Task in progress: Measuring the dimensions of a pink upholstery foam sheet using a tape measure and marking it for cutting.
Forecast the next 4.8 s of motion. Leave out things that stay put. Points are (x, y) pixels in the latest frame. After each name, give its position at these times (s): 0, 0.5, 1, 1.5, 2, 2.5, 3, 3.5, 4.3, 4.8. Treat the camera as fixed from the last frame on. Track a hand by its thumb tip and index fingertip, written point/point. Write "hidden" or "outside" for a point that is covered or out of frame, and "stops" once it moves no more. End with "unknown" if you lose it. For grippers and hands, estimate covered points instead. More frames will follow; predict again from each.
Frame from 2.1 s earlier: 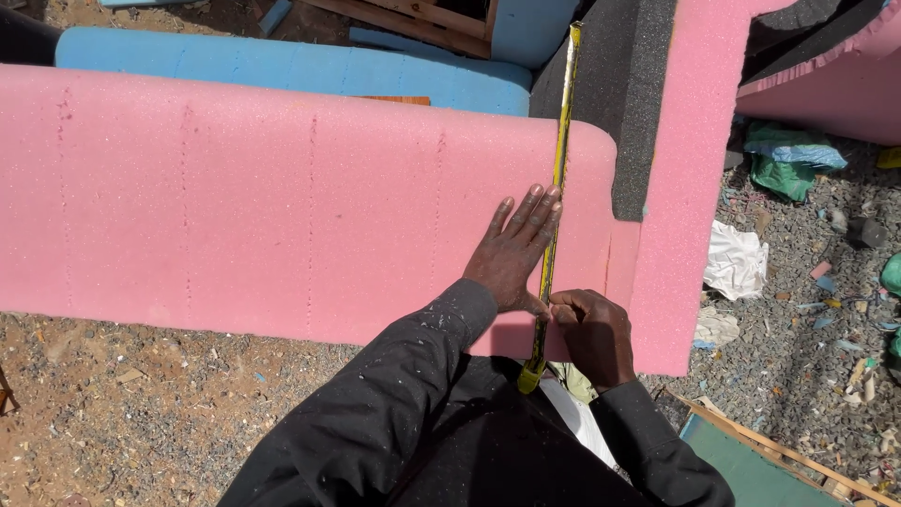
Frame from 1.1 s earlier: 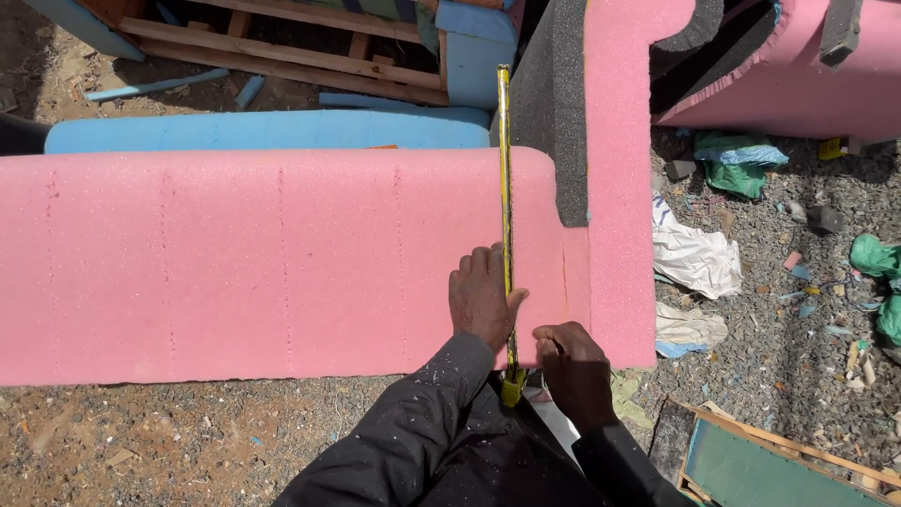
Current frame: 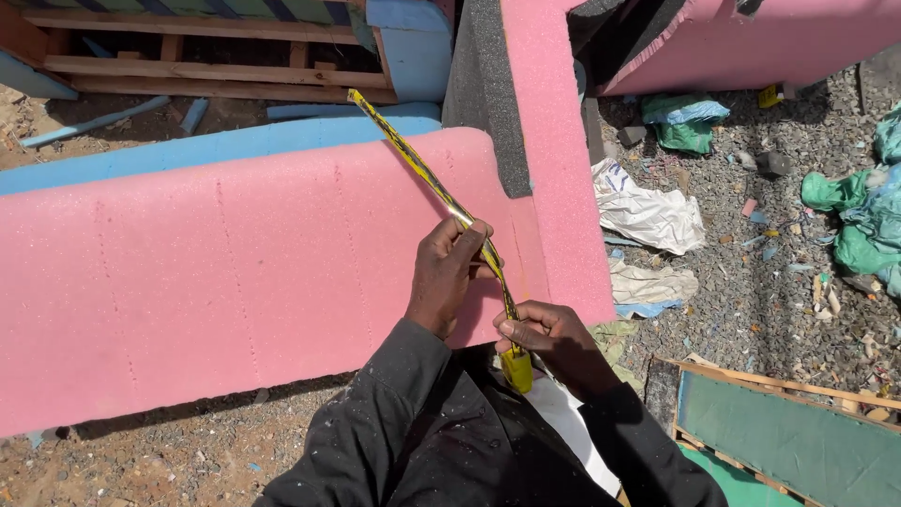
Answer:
yellow tape measure: (517, 369) (454, 310) (385, 264) (356, 267) (342, 260) (361, 209) (370, 194) (402, 152) (398, 152) (393, 155)
left hand: (479, 225)/(486, 236) (428, 226)/(437, 235) (346, 215)/(367, 228) (330, 192)/(354, 219) (326, 187)/(348, 216) (348, 136)/(362, 171) (369, 125)/(374, 154) (396, 136)/(375, 162) (386, 129)/(370, 158) (380, 131)/(367, 158)
right hand: (502, 323)/(494, 324) (423, 270)/(425, 262) (442, 221)/(439, 204) (473, 167)/(466, 160) (465, 124)/(458, 119) (458, 120)/(452, 118) (455, 123)/(454, 129) (456, 116)/(451, 119) (461, 123)/(453, 123) (472, 246)/(467, 244)

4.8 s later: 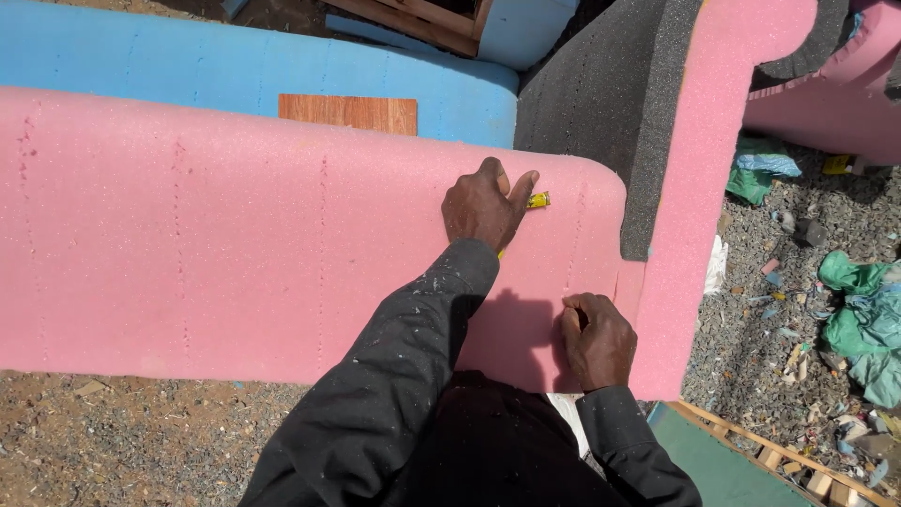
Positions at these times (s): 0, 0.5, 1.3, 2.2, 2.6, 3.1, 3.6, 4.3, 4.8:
yellow tape measure: (535, 203) (489, 258) (380, 427) (165, 466) outside outside outside outside outside
left hand: (532, 173)/(503, 193) (520, 174)/(506, 192) (441, 369)/(442, 381) (207, 429)/(222, 431) outside/(30, 352) outside outside outside outside
right hand: (574, 309)/(568, 305) (567, 362)/(564, 356) (445, 422)/(448, 389) (279, 383)/(287, 380) (27, 355)/(64, 331) outside outside outside outside

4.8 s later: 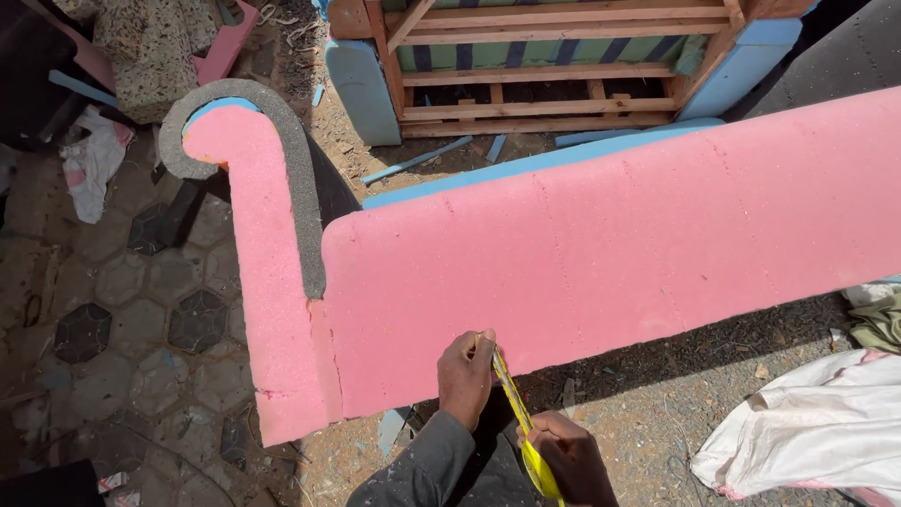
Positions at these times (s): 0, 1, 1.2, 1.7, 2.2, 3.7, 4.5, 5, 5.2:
yellow tape measure: (539, 469) (460, 387) (456, 386) (465, 427) (468, 418) (492, 426) (479, 404) (504, 435) (502, 430)
left hand: (491, 336)/(499, 353) (434, 237)/(416, 201) (439, 247)/(418, 207) (441, 249)/(420, 206) (445, 256)/(424, 207) (452, 260)/(428, 211) (457, 256)/(436, 210) (438, 203)/(425, 176) (439, 194)/(434, 168)
right hand: (532, 434)/(524, 439) (469, 365)/(459, 376) (462, 359)/(449, 378) (476, 401)/(467, 412) (477, 380)/(466, 401) (490, 398)/(494, 402) (477, 370)/(474, 379) (497, 400)/(497, 418) (496, 391)/(491, 402)

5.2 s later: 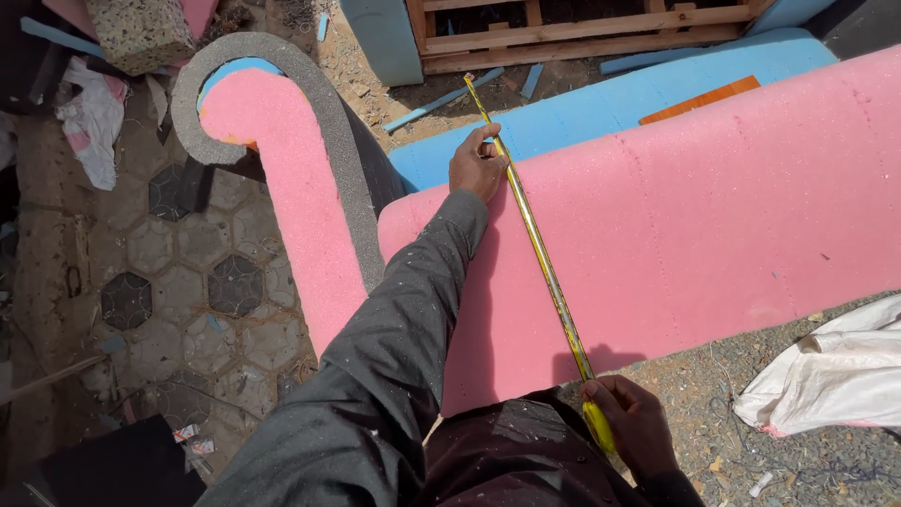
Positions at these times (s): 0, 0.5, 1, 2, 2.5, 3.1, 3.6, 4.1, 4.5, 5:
yellow tape measure: (598, 427) (595, 421) (585, 424) (575, 395) (582, 397) (579, 397) (573, 397) (577, 390) stops
left hand: (504, 157)/(498, 126) (527, 191)/(505, 147) (550, 253)/(527, 202) (555, 299)/(529, 197) (561, 297)/(533, 200) (562, 300)/(532, 203) (560, 288)/(530, 203) (558, 299)/(531, 199) stops
right hand: (589, 386)/(582, 396) (583, 380)/(586, 403) (568, 376)/(570, 388) (583, 389)/(578, 381) (579, 329)/(566, 316) (578, 297)/(571, 290) (556, 312)/(559, 303) (569, 213)/(560, 201) (555, 182)/(546, 171) (573, 238)/(567, 230)

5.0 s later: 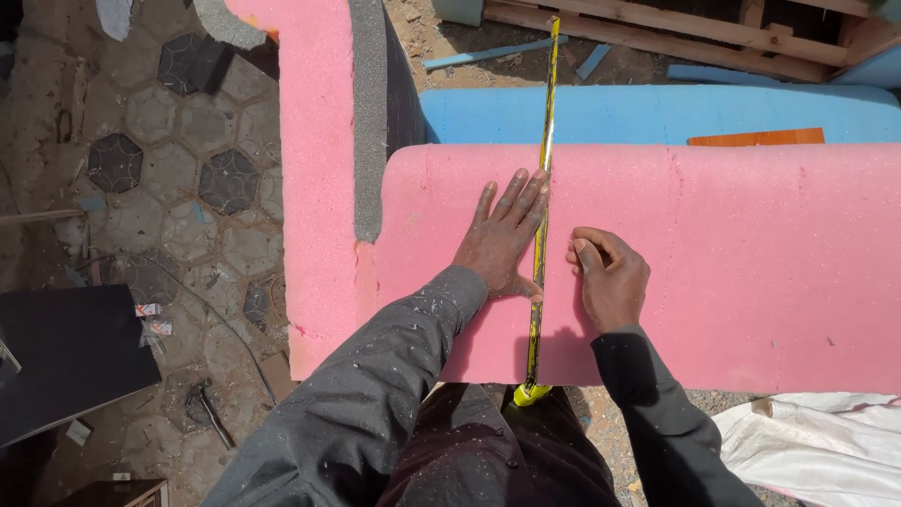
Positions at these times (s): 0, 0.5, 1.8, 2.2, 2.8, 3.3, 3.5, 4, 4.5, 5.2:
yellow tape measure: (531, 393) (532, 391) (541, 352) (537, 362) (528, 383) (529, 396) (533, 396) (530, 398) (530, 397) (524, 407)
small thin marking tool: hidden hidden (559, 114) (597, 114) hidden hidden hidden hidden hidden hidden
left hand: (540, 301)/(549, 191) (543, 300)/(551, 191) (550, 296)/(549, 180) (541, 293)/(549, 185) (539, 299)/(543, 190) (537, 308)/(546, 208) (538, 310)/(545, 211) (540, 314)/(548, 213) (537, 313)/(545, 211) (536, 314)/(540, 215)
right hand: (580, 243)/(576, 233) (573, 137)/(568, 136) (554, 93)/(544, 96) (585, 110)/(581, 109) (537, 369)/(532, 368) (533, 358)/(525, 347) (583, 206)/(582, 198) (560, 158)/(560, 151) (548, 241)/(547, 233) (535, 391)/(540, 384)

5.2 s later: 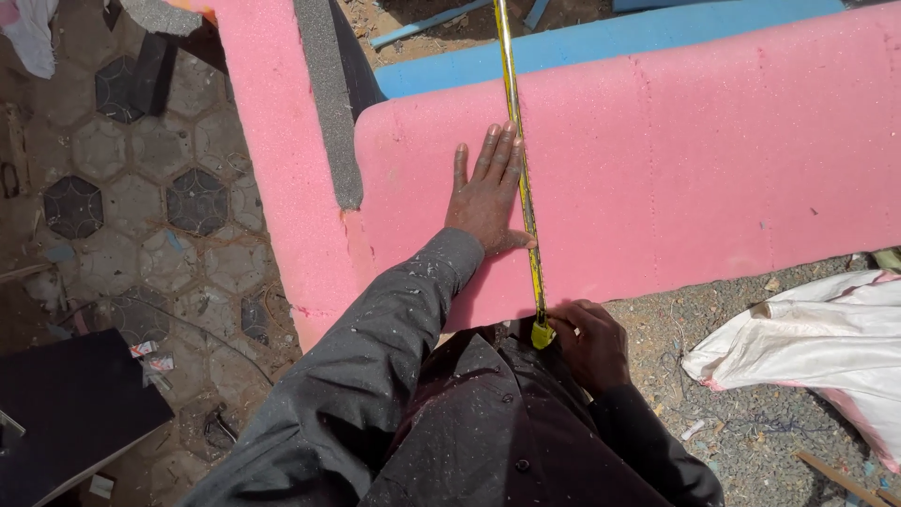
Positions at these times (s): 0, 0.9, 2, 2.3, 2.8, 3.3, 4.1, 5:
yellow tape measure: (542, 334) (549, 330) (520, 350) (493, 390) (453, 370) (432, 376) (427, 371) (423, 374)
left hand: (535, 245)/(521, 142) (540, 223)/(511, 190) (527, 291)/(507, 293) (455, 260)/(445, 260) (405, 179)/(393, 184) (404, 175)/(398, 179) (407, 171)/(398, 173) (410, 216)/(396, 173)
right hand: (549, 320)/(552, 313) (580, 324)/(569, 315) (524, 342)/(525, 335) (489, 352)/(478, 357) (456, 327)/(448, 343) (447, 336)/(440, 347) (438, 338)/(432, 352) (434, 344)/(436, 359)

